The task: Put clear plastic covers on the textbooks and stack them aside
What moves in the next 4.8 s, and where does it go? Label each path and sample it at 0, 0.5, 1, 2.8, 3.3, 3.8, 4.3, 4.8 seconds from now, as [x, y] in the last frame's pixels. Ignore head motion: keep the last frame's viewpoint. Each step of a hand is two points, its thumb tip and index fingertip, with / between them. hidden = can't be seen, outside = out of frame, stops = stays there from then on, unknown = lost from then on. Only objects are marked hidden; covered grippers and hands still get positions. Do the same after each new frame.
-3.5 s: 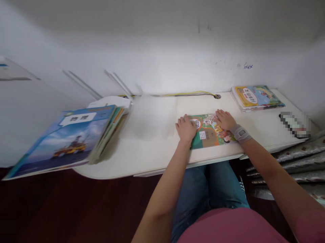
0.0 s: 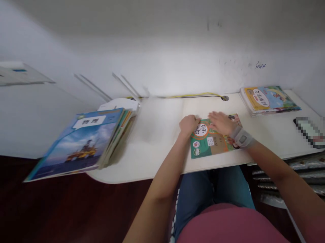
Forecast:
green illustrated textbook in a clear cover: [216, 136] [216, 136] [217, 134] hidden hidden [270, 98] stops
clear plastic book cover: hidden hidden hidden hidden hidden hidden [160, 120] [197, 124]
right hand: [211, 125]/[210, 118] [218, 123]/[219, 115] [225, 120]/[227, 113] unknown

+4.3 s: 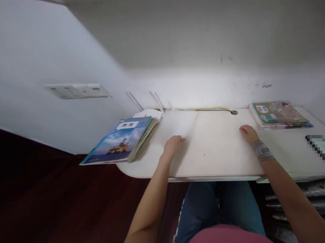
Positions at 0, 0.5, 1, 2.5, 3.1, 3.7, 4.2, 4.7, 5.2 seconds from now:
blue physics textbook with an oil rig picture: [119, 140] [119, 140] [119, 140] [119, 140] [119, 140] [120, 143] [163, 138] [208, 131] [217, 144]
clear plastic book cover: [177, 128] [208, 133] [223, 146] [214, 144] [214, 144] [214, 144] [214, 144] hidden hidden
left hand: [183, 140]/[181, 143] [204, 131]/[204, 122] [183, 157]/[186, 151] [212, 157]/[210, 150] [213, 157]/[211, 150] [139, 146]/[129, 141] unknown
right hand: [242, 130]/[239, 130] [209, 152]/[221, 136] [255, 160]/[248, 153] [319, 158]/outside [236, 155]/[236, 146] [230, 157]/[230, 148] [230, 157]/[229, 148] [230, 157]/[230, 147] [235, 161]/[231, 148]

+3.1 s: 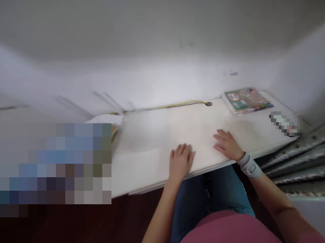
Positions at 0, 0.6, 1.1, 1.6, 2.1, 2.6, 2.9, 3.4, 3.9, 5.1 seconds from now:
blue physics textbook with an oil rig picture: [53, 164] [44, 175] [123, 149] [180, 130] [194, 140] [178, 143] [178, 143] [178, 143] [177, 142] [189, 141]
left hand: [192, 154]/[190, 147] [92, 165]/[75, 163] unknown
right hand: [215, 146]/[214, 137] [211, 150]/[209, 141] [210, 149]/[209, 141] [210, 149]/[209, 140] [215, 151]/[210, 141] [211, 149]/[209, 140] [206, 152]/[203, 143] [196, 162]/[193, 152] [197, 161]/[193, 152] [224, 150]/[222, 140]

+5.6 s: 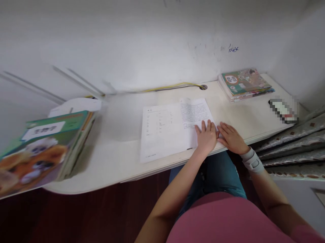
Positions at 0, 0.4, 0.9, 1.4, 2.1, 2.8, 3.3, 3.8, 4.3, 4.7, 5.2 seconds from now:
blue physics textbook with an oil rig picture: [180, 128] [180, 128] [182, 127] [183, 128] [183, 128] [183, 128] [183, 128] [183, 128] [183, 128] [190, 128] [183, 133]
left hand: [218, 131]/[213, 123] [217, 137]/[216, 127] [217, 129]/[213, 121] [219, 135]/[213, 122] [214, 136]/[208, 125] [220, 136]/[212, 124] [212, 132]/[205, 119] [207, 130]/[199, 118] [210, 130]/[203, 119] [194, 127]/[186, 116] [154, 140]/[143, 132]
right hand: [218, 140]/[217, 127] [217, 140]/[217, 127] [218, 139]/[218, 126] [220, 137]/[218, 129] [225, 130]/[226, 120] [221, 134]/[226, 120] [222, 133]/[227, 118] [221, 134]/[224, 117] [220, 134]/[224, 118] [222, 133]/[225, 118] [204, 141]/[205, 130]

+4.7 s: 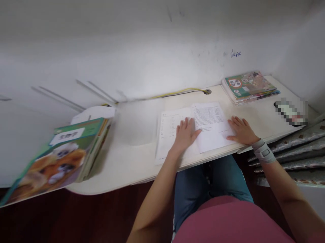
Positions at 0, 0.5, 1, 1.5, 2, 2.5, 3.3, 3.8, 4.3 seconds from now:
blue physics textbook with an oil rig picture: [194, 132] [188, 137] [186, 137] [189, 137] [189, 137] [189, 137] [189, 137] [189, 137] [193, 137]
left hand: [199, 131]/[191, 120] [161, 144]/[151, 136] [158, 144]/[151, 137] [160, 144]/[155, 137] [161, 144]/[155, 138] [159, 144]/[152, 138] [160, 144]/[157, 139] stops
right hand: [227, 137]/[229, 121] [208, 144]/[209, 133] [208, 145]/[212, 133] [206, 144]/[208, 132] [194, 150]/[197, 133] [195, 148]/[198, 131] [198, 146]/[201, 131] unknown

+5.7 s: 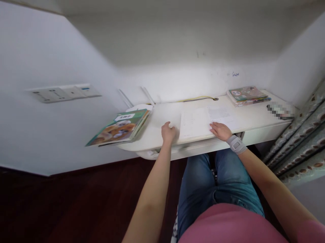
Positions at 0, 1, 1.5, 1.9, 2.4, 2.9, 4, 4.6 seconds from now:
blue physics textbook with an oil rig picture: [208, 122] [217, 107] [223, 116] [221, 118] [221, 119] [220, 117] [213, 118] [217, 123]
clear plastic book cover: [190, 122] [201, 114] [189, 123] [191, 125] stops
left hand: [173, 128]/[169, 123] [198, 97]/[196, 99] [171, 121]/[169, 122] [207, 124]/[208, 124] [209, 126]/[207, 123] [209, 127]/[207, 124] [190, 129]/[186, 123] [190, 131]/[186, 125]
right hand: [210, 131]/[210, 125] [228, 97]/[217, 98] [235, 118]/[233, 116] [235, 114]/[233, 117] [234, 116]/[232, 118] [237, 115]/[232, 115] [199, 132]/[196, 125] [196, 112]/[197, 104]

